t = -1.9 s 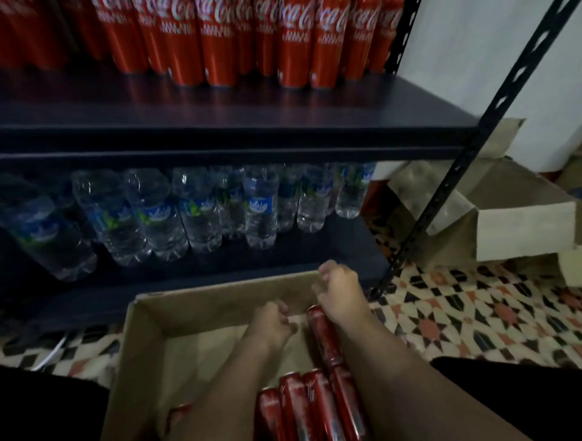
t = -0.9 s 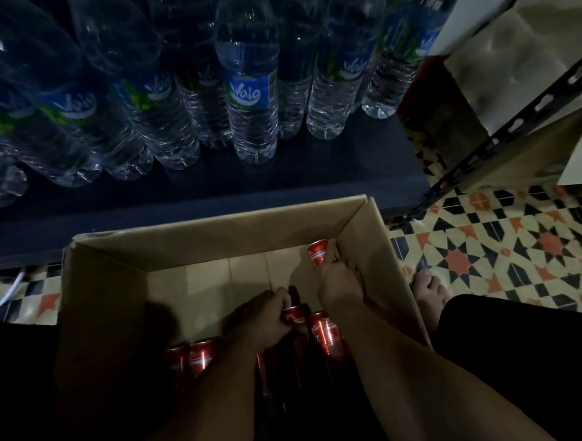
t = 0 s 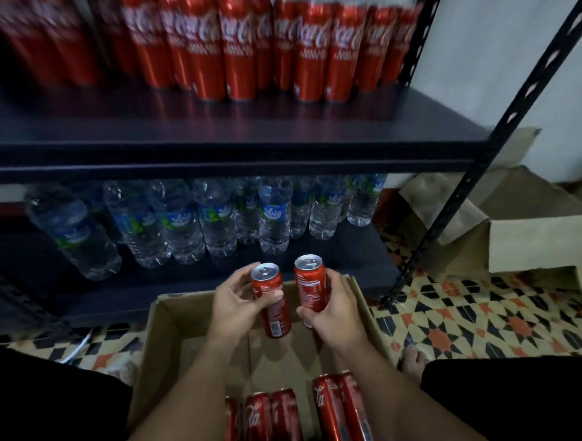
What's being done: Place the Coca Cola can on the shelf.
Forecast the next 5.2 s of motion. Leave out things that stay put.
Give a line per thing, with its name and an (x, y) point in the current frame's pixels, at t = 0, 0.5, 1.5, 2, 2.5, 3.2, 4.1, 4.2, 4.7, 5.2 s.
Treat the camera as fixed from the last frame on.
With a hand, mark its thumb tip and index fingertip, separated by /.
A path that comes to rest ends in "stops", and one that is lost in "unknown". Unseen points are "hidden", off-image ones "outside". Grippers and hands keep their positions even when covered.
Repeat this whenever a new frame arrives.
red Coca-Cola can: (271, 300) (169, 161) (50, 40) (49, 45) (57, 49) (69, 51) (72, 53) stops
red Coca-Cola can: (311, 289) (228, 163) (103, 46) (106, 44) (113, 47) (110, 45) (106, 47) (108, 46) (113, 50) (114, 50)
left hand: (282, 300)/(264, 267) (166, 130)/(143, 92) outside outside (73, 52)/(14, 10) (87, 59)/(30, 18) (84, 62)/(39, 26) (90, 68)/(41, 28) (88, 74)/(44, 36) (86, 70)/(45, 32)
right hand: (298, 311)/(318, 270) (206, 195)/(250, 137) (84, 70)/(130, 23) (85, 73)/(137, 17) (98, 82)/(140, 36) (92, 85)/(137, 31) (99, 84)/(130, 25) (96, 80)/(135, 28) (110, 79)/(135, 39) (112, 79)/(136, 49)

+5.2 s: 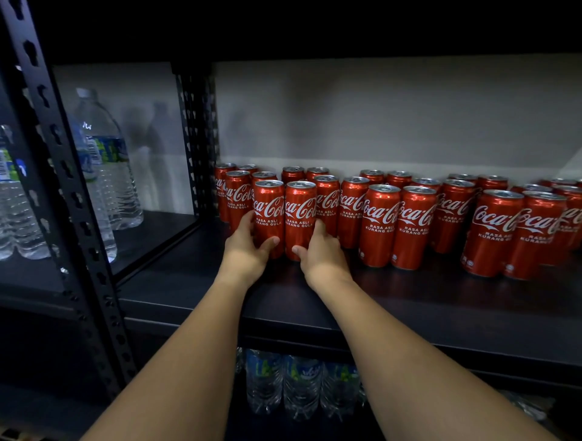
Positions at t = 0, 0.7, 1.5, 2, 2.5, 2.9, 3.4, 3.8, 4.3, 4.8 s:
red Coca-Cola can: hidden hidden outside outside outside outside outside (112, 280) (154, 247) (154, 239)
red Coca-Cola can: hidden hidden outside outside outside outside outside (185, 279) (199, 246) (203, 240)
left hand: (278, 237)/(256, 209) (275, 249)/(244, 223) outside unknown
right hand: (296, 245)/(317, 219) (300, 258)/(326, 225) outside outside outside outside (277, 359)/(314, 292) (195, 244)/(245, 194) (203, 230)/(244, 197) (202, 267)/(244, 215)

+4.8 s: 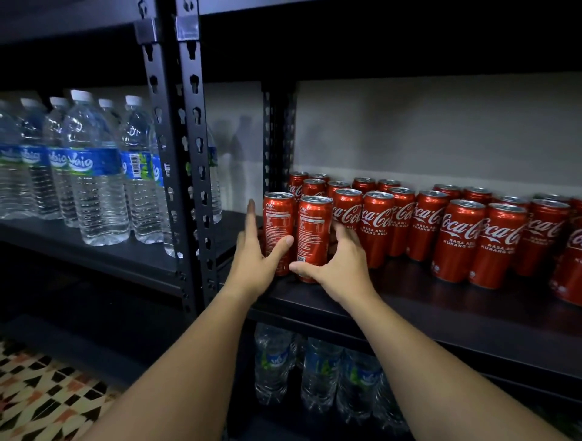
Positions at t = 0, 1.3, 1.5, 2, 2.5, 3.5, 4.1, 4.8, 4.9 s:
left hand: (295, 236)/(254, 196) (287, 246)/(264, 225) (294, 251)/(263, 225) (291, 251)/(263, 226) (288, 253)/(263, 227) (282, 250)/(264, 228) (281, 249)/(264, 227) (338, 310)/(333, 293) (376, 364)/(372, 351)
right hand: (291, 263)/(328, 220) (295, 262)/(329, 220) (295, 261)/(328, 220) (292, 266)/(328, 221) (292, 263)/(328, 225) (298, 258)/(322, 238) (298, 260)/(322, 237) (365, 332)/(369, 303) (401, 381)/(404, 355)

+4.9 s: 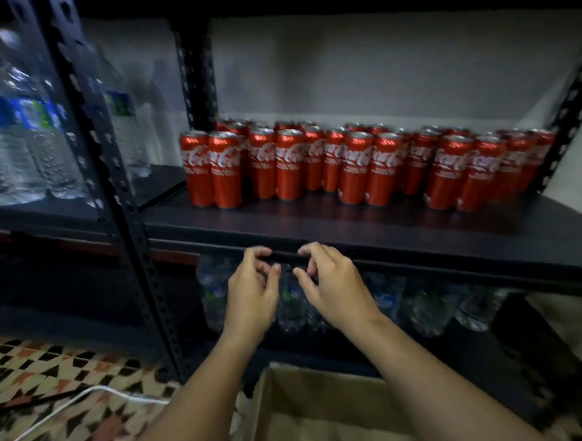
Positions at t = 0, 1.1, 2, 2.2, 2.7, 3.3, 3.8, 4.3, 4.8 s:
red Coca-Cola can: hidden outside (395, 311) (393, 245) (363, 187) stops
red Coca-Cola can: hidden outside (449, 314) (457, 249) (408, 187) (400, 184) stops
left hand: (279, 264)/(274, 255) outside (394, 285)/(384, 259) (392, 216)/(386, 192) (363, 155)/(361, 139) (369, 179)/(351, 156) (369, 198)/(345, 173) (371, 205)/(346, 178) (366, 208)/(345, 185)
right hand: (295, 271)/(298, 254) outside (405, 310)/(433, 266) (409, 244)/(443, 198) (378, 180)/(411, 147) (375, 208)/(406, 167) (379, 215)/(405, 172) stops

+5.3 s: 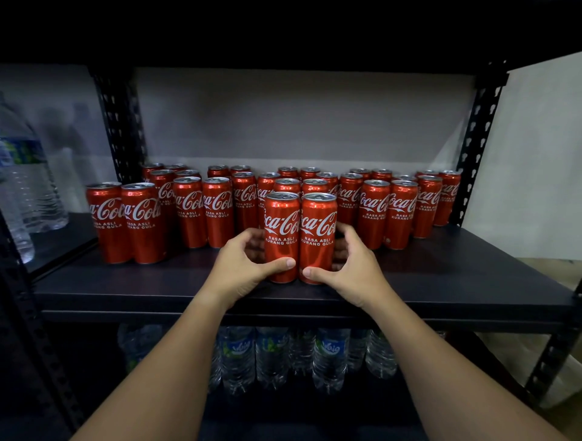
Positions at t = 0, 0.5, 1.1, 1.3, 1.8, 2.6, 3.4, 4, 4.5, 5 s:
red Coca-Cola can: (282, 237) (264, 232) (240, 224) stops
red Coca-Cola can: (317, 238) (297, 232) (270, 224) stops
red Coca-Cola can: hidden hidden hidden hidden hidden hidden outside outside outside (452, 289)
red Coca-Cola can: hidden hidden hidden hidden hidden hidden outside outside outside (501, 294)
left hand: (295, 264)/(275, 236) (279, 254)/(256, 230) (248, 243)/(227, 227) (245, 243)/(225, 227) (244, 241)/(222, 227) (296, 311)/(295, 309) outside outside outside/(407, 393) (472, 290)/(444, 232)
right hand: (302, 273)/(327, 222) (283, 266)/(306, 222) (258, 255)/(283, 221) (256, 256)/(284, 226) (254, 257)/(281, 227) (313, 314)/(321, 301) outside outside outside/(469, 414) (474, 294)/(519, 238)

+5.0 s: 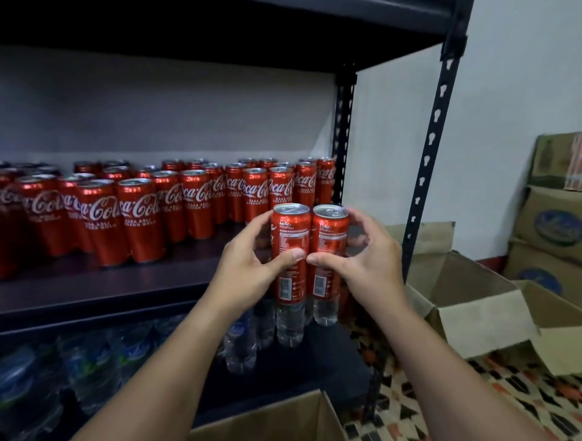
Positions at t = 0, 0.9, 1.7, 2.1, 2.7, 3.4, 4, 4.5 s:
red Coca-Cola can: (291, 254) (266, 216) stops
red Coca-Cola can: (328, 252) (295, 214) stops
left hand: (302, 251)/(286, 208) (280, 218)/(262, 188) (280, 227)/(255, 201) (281, 229)/(255, 201) (279, 233)/(258, 205) stops
right hand: (307, 255)/(340, 206) (278, 219)/(313, 179) (281, 241)/(307, 201) (279, 239)/(307, 201) (282, 241)/(307, 199) (283, 241)/(312, 197) (284, 239)/(309, 199) (284, 239)/(307, 201)

